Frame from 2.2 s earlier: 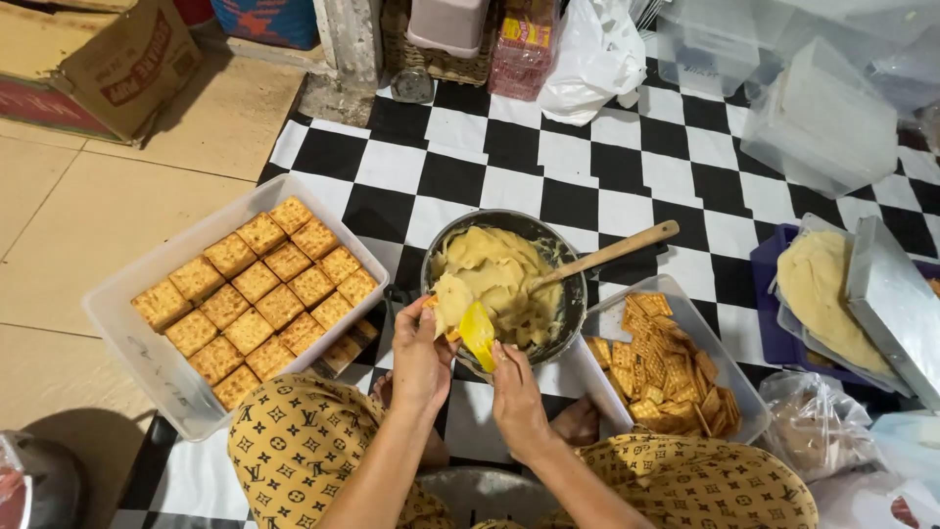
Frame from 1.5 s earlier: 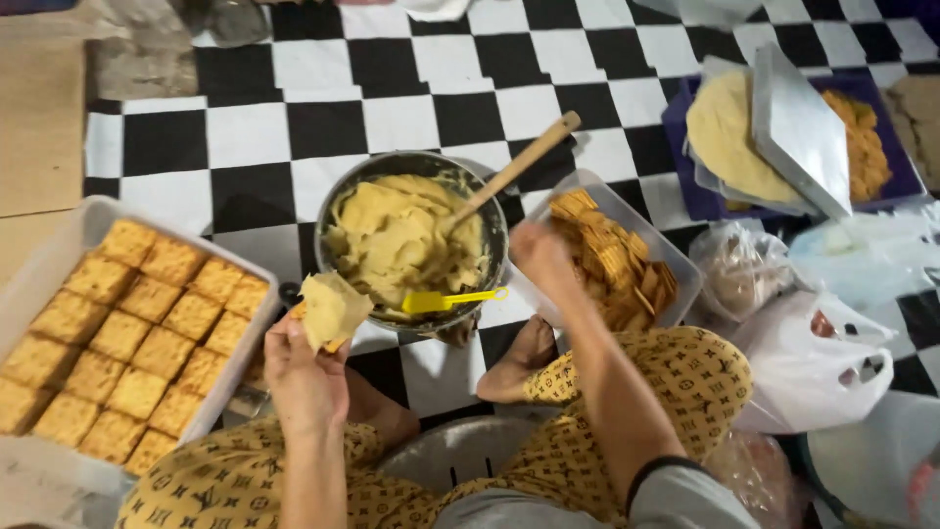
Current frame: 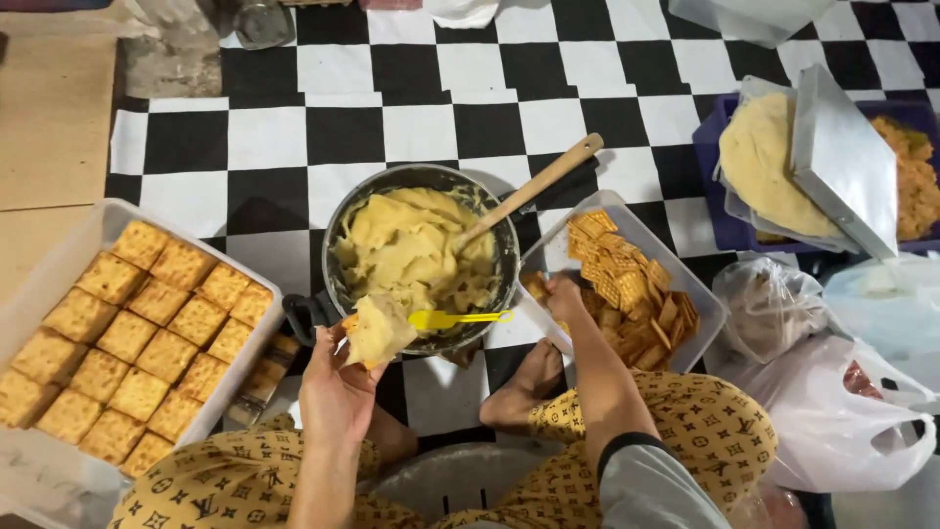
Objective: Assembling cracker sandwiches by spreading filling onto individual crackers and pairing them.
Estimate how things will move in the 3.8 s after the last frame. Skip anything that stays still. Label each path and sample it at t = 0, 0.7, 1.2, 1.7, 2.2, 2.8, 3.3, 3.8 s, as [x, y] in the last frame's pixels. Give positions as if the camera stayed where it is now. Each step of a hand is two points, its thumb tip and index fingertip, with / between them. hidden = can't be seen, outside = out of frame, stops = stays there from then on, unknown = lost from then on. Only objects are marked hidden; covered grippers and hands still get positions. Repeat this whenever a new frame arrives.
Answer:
square cracker spread with filling: [374, 332] [402, 341] [390, 348] [407, 350] [410, 349] [419, 365] stops
square golden cracker: [538, 287] [500, 289] [432, 352] [427, 353] [428, 360] [424, 367] stops
left hand: [316, 331]/[347, 326] [347, 333]/[385, 324] [368, 344]/[393, 325] [434, 375]/[399, 330] [432, 385]/[403, 344] [427, 375]/[406, 351] [435, 380]/[410, 353] [428, 372]/[407, 348]
right hand: [546, 299]/[549, 292] [522, 298]/[516, 260] [450, 356]/[456, 337] [429, 383]/[439, 311] [429, 390]/[440, 341] [429, 383]/[438, 349] stops

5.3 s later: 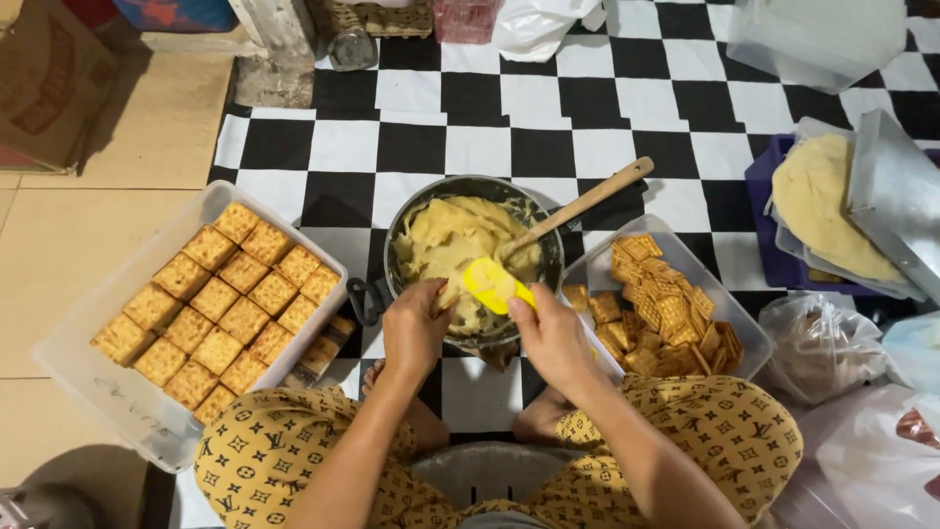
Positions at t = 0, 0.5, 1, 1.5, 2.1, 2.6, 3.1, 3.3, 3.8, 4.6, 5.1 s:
yellow plastic spatula: [496, 287] [483, 292] [499, 277] [499, 280] [489, 287] [514, 275] [539, 312] [554, 314] [526, 300] [521, 286] [496, 299]
square cracker spread with filling: [444, 304] [446, 302] [454, 293] [451, 295] [451, 294] [461, 286] [437, 287] [438, 286] [439, 283] [455, 292] [456, 308]
left hand: [454, 308]/[444, 279] [457, 311]/[448, 283] [460, 308]/[449, 285] [461, 308]/[447, 290] [465, 299]/[451, 280] [473, 294]/[458, 280] [457, 288]/[437, 281] [457, 287]/[438, 279] [459, 285]/[439, 276] [466, 305]/[453, 280] [474, 311]/[463, 285]
right hand: [510, 302]/[522, 312] [498, 305]/[511, 313] [514, 289]/[525, 300] [512, 293]/[523, 312] [506, 298]/[518, 312] [524, 286]/[536, 290] [553, 319]/[564, 332] [567, 320]/[581, 332] [546, 325]/[536, 300] [534, 310]/[541, 303] [505, 311]/[525, 309]

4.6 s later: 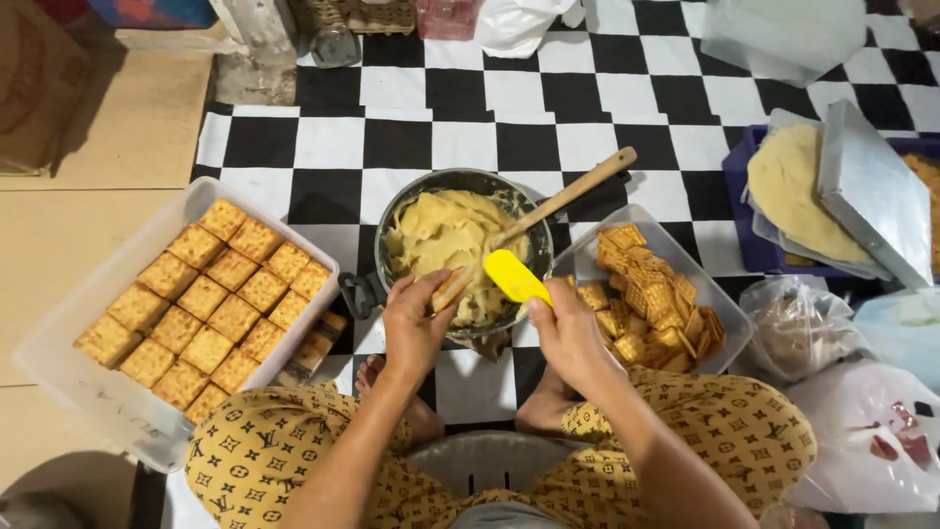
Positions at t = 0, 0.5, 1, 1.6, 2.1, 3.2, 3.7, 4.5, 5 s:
yellow plastic spatula: [517, 279] [493, 293] [511, 280] [506, 283] [497, 294] [524, 278] [512, 285] [514, 282] [494, 290]
square cracker spread with filling: [451, 288] [453, 304] [465, 299] [456, 299] [455, 306] [455, 300] [465, 301] [455, 297] [453, 302]
left hand: [463, 300]/[449, 276] [471, 306]/[460, 280] [478, 308]/[466, 285] [471, 314]/[456, 287] [470, 314]/[461, 291] [471, 309]/[458, 292] [477, 310]/[465, 292] [473, 310]/[453, 288] [473, 309]/[458, 288]
right hand: [531, 303]/[537, 296] [502, 304]/[521, 302] [520, 288]/[535, 301] [518, 290]/[531, 301] [510, 301]/[523, 310] [532, 286]/[547, 290] [521, 290]/[531, 300] [525, 287]/[536, 299] [509, 294]/[520, 306]

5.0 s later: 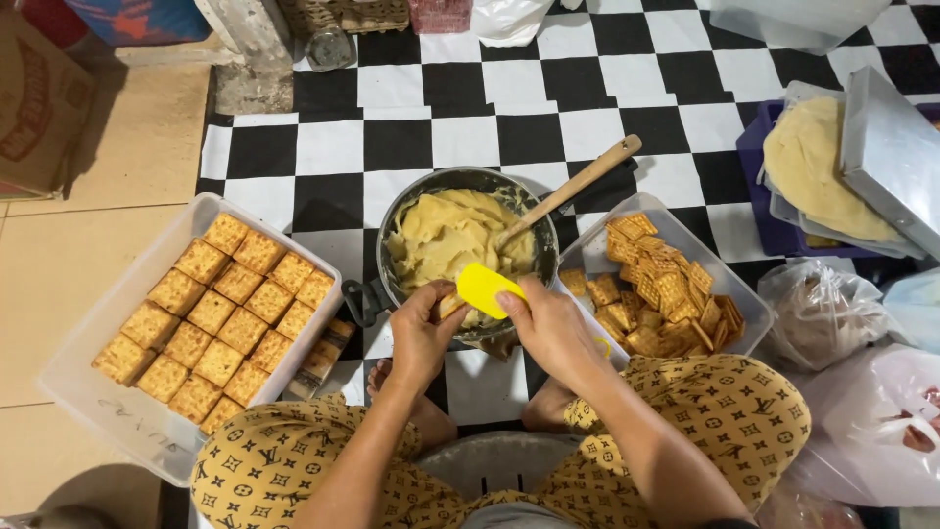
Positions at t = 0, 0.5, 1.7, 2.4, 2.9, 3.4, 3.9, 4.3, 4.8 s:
yellow plastic spatula: [489, 291] [487, 292] [507, 277] [526, 268] [487, 294] [541, 272] [532, 271] [475, 305] [543, 267]
right hand: [504, 295]/[518, 305] [503, 295]/[514, 305] [516, 282]/[533, 291] [532, 274]/[550, 283] [500, 298]/[518, 299] [548, 275]/[561, 287] [537, 276]/[561, 282] [487, 308]/[510, 313] [550, 268]/[563, 281]

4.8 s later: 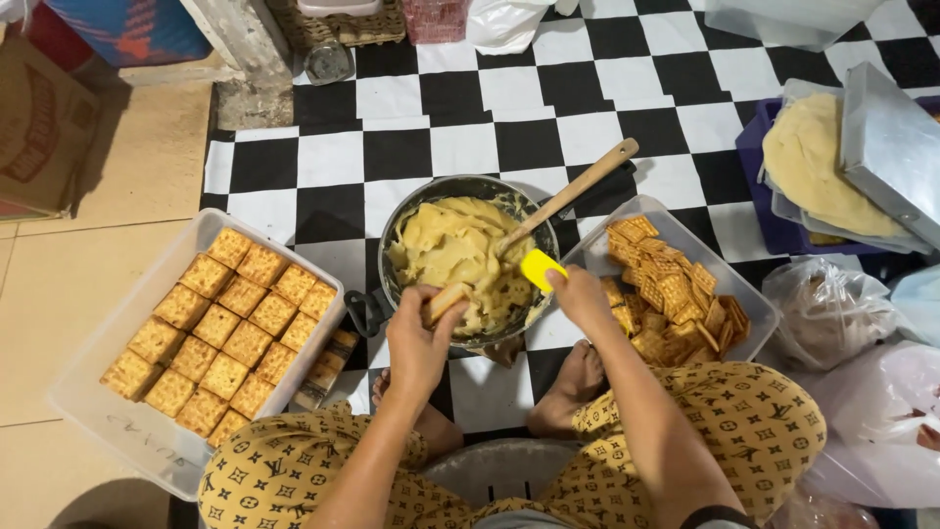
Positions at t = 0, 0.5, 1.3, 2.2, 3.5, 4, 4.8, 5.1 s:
yellow plastic spatula: [542, 270] [524, 271] [535, 266] [481, 301] [500, 287] [489, 294] [539, 266] [540, 261]
left hand: [470, 307]/[443, 293] [468, 315]/[449, 293] [476, 313]/[456, 293] [465, 320]/[451, 295] [461, 319]/[451, 292] [463, 318]/[454, 293] [414, 299]/[439, 292] [416, 294]/[448, 283]
right hand: [548, 271]/[563, 283] [528, 274]/[547, 280] [539, 269]/[554, 279] [492, 304]/[514, 313] [509, 290]/[525, 296] [501, 297]/[519, 309] [552, 269]/[562, 291] [558, 267]/[564, 290]

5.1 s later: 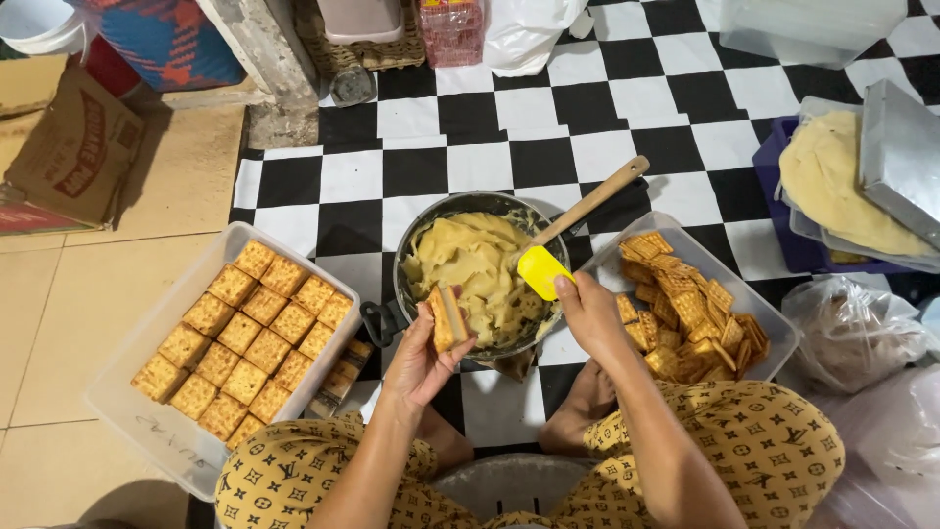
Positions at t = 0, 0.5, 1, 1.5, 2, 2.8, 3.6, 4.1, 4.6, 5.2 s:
yellow plastic spatula: [543, 273] [528, 268] [551, 271] [593, 255] [623, 236] [864, 302] [857, 327] [569, 298] [535, 315] [522, 275]
square cracker spread with filling: [448, 316] [455, 328] [274, 312] [236, 322] [239, 312] [236, 298] stops
square golden cracker: hidden hidden hidden hidden hidden hidden hidden [455, 343] [431, 323] [414, 322]
left hand: [421, 303]/[452, 293] [475, 342]/[457, 305] [263, 305]/[282, 281] [233, 327]/[230, 347] [238, 314]/[236, 325] [520, 395]/[532, 389] [624, 331]/[621, 331] [449, 344]/[447, 348] [428, 334]/[425, 324] [404, 333]/[411, 325]
right hand: [561, 278]/[568, 302] [542, 274]/[540, 304] [559, 295]/[553, 288] [602, 276]/[614, 271] [634, 257]/[637, 268] [843, 350]/[842, 314] [826, 373]/[819, 344] [585, 308]/[603, 319] [553, 315]/[563, 318] [533, 263]/[533, 264]

